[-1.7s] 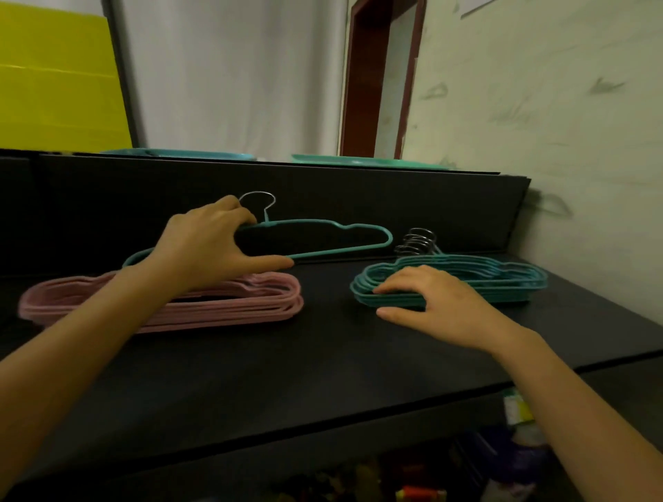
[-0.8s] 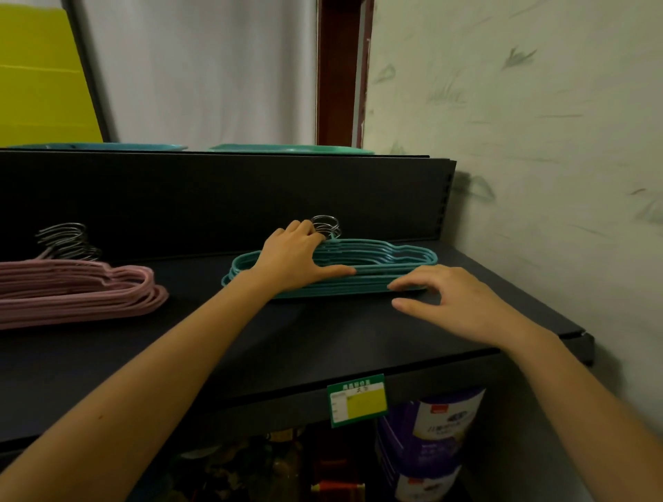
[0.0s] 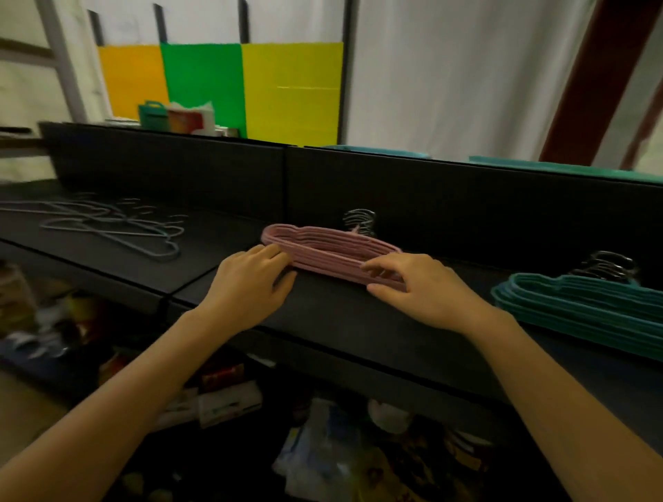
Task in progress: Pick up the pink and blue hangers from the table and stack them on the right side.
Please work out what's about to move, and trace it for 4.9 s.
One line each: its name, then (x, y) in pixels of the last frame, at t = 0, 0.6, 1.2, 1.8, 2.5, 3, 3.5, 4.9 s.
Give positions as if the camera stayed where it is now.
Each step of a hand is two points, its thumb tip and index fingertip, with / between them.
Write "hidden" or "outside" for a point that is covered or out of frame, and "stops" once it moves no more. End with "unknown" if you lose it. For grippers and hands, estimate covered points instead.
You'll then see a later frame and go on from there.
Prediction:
teal hanger: (135, 239) (135, 239) (135, 239) (137, 226) (115, 221) (95, 227) (128, 275) outside
teal hanger: (85, 211) (85, 211) (85, 211) (85, 211) (82, 206) (72, 192) (127, 210) (556, 289)
left hand: (295, 270)/(295, 260) (17, 271)/(26, 260) (22, 231)/(28, 224) (44, 211)/(50, 199) (68, 212)/(93, 199) (64, 202)/(85, 183) (104, 221)/(148, 196) (561, 310)/(529, 258)
right hand: (364, 284)/(355, 257) (106, 260)/(118, 240) (102, 243)/(147, 223) (109, 231)/(165, 214) (61, 222)/(151, 224) (34, 228)/(132, 229) (55, 286)/(172, 275) outside

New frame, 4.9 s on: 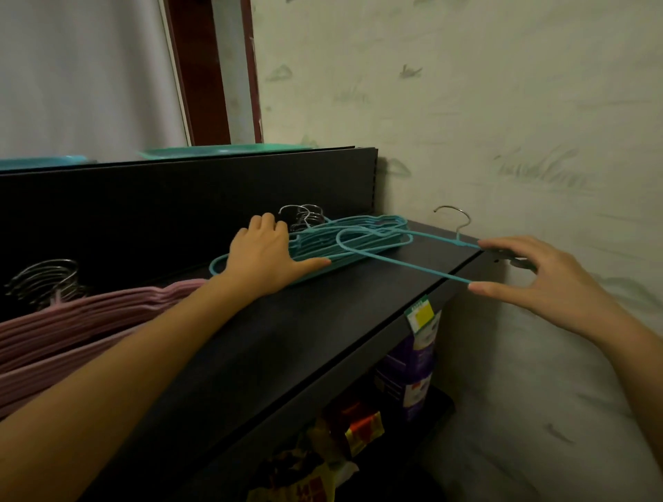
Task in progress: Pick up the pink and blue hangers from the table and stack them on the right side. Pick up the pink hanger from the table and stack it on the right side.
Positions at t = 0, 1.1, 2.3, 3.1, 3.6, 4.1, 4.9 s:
teal hanger: (441, 257) (379, 214) hidden hidden hidden hidden hidden
left hand: (327, 258)/(280, 231) (334, 227)/(292, 227) (117, 394)/(86, 398) unknown
right hand: (481, 287)/(471, 241) (405, 224)/(382, 200) (269, 282)/(242, 266) unknown

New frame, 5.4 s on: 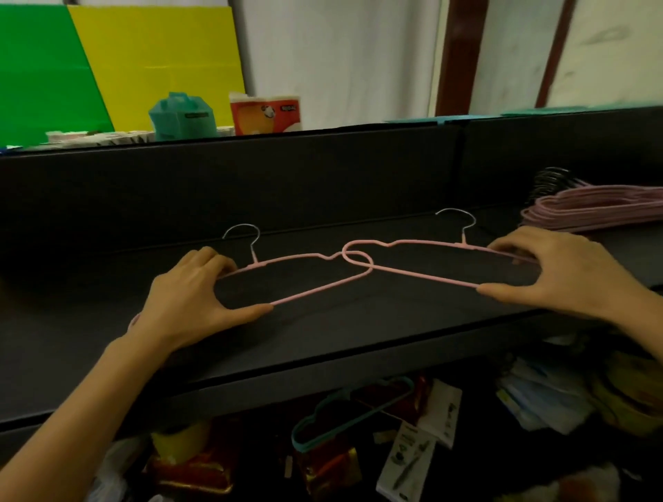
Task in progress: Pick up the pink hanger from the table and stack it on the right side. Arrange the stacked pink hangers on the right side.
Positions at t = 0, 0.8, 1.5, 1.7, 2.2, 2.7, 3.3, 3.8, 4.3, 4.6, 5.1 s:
pink hanger: (459, 264) outside outside outside outside (625, 181) (591, 196) hidden hidden hidden hidden
pink hanger: (259, 286) (646, 266) (643, 194) (628, 188) (625, 191) (639, 186) hidden hidden hidden hidden hidden
stack of pink hangers: (599, 208) (599, 208) (599, 208) (599, 208) (599, 208) (599, 208) (599, 208) (601, 204) (584, 209) (586, 208) (579, 210)
left hand: (273, 310)/(241, 265) outside/(607, 245) outside/(608, 178) (662, 198)/(593, 176) (657, 200)/(583, 181) (542, 167)/(533, 174) (553, 174)/(533, 188) (553, 193)/(540, 191) (536, 207)/(522, 203) (536, 209)/(551, 201) (522, 211)/(518, 207)
right hand: (487, 287)/(479, 245) outside outside outside outside outside/(647, 160) (661, 194)/(610, 174) outside/(642, 158) (653, 190)/(632, 190) (653, 196)/(631, 192) (646, 204)/(646, 200)

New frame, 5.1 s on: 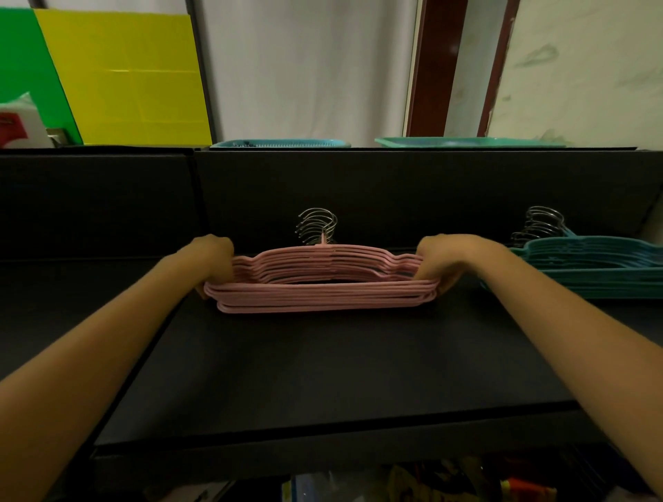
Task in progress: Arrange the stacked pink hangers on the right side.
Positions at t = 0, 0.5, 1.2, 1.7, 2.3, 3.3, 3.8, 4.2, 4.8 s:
left hand: (228, 274)/(224, 268) (230, 275)/(231, 261) (243, 273)/(244, 262) (241, 274)/(246, 264) (221, 282)/(208, 292) (227, 288)/(221, 285) (217, 280)/(210, 287) (242, 271)/(242, 273) (244, 273)/(248, 264)
right hand: (411, 282)/(416, 277) (415, 269)/(415, 266) (404, 271)/(402, 266) (405, 268)/(400, 266) (417, 280)/(425, 282) (418, 273)/(421, 268) (430, 280)/(433, 288) (403, 277)/(401, 272) (407, 271)/(398, 263)

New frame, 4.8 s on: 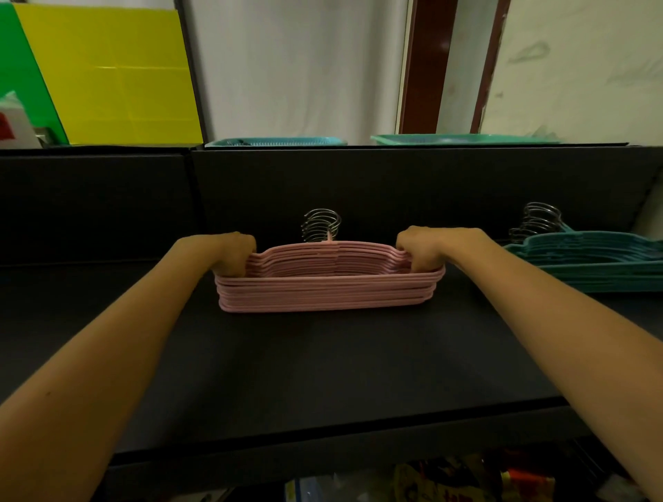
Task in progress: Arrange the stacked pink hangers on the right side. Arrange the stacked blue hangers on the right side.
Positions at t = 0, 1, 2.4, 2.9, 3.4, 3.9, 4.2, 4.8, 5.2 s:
stack of pink hangers: (328, 276) (328, 276) (307, 275) stops
stack of teal hangers: (584, 262) (584, 262) (584, 262) (581, 263) (582, 262) (594, 262) stops
left hand: (245, 274)/(249, 265) (243, 277)/(240, 278) (525, 243)/(484, 242) (490, 268)/(481, 259) (486, 264)/(467, 253) (496, 277)/(494, 282) (488, 260)/(469, 256) (487, 273)/(478, 279) (484, 262)/(474, 270)
right hand: (409, 269)/(400, 261) (407, 269)/(408, 268) (643, 233)/(635, 222) (661, 268)/outside outside (660, 273)/outside outside outside outside

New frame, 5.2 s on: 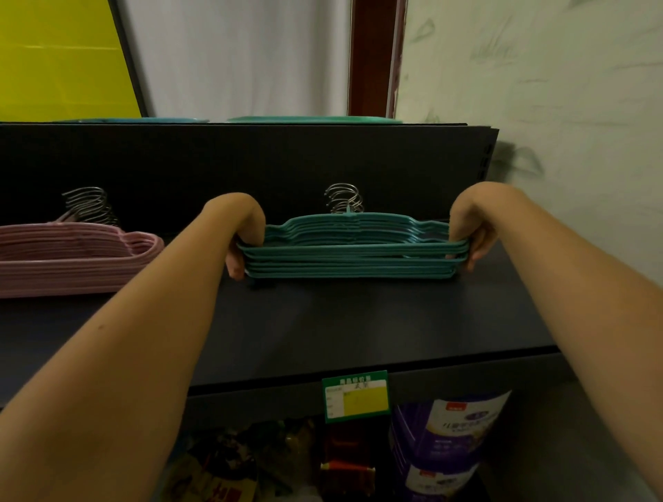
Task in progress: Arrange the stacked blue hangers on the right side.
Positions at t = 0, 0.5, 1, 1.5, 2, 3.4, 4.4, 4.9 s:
left hand: (244, 246)/(234, 255) (248, 254)/(247, 251) (267, 243)/(274, 228) (278, 251)/(284, 240) (276, 251)/(281, 245) (261, 241)/(256, 249) (267, 224)/(277, 218) (246, 214)/(272, 228)
right hand: (450, 254)/(460, 263) (452, 252)/(464, 261) (422, 257)/(426, 244) (418, 254)/(420, 242) (415, 254)/(416, 245) (432, 244)/(442, 253) (426, 225)/(414, 217) (456, 210)/(422, 220)

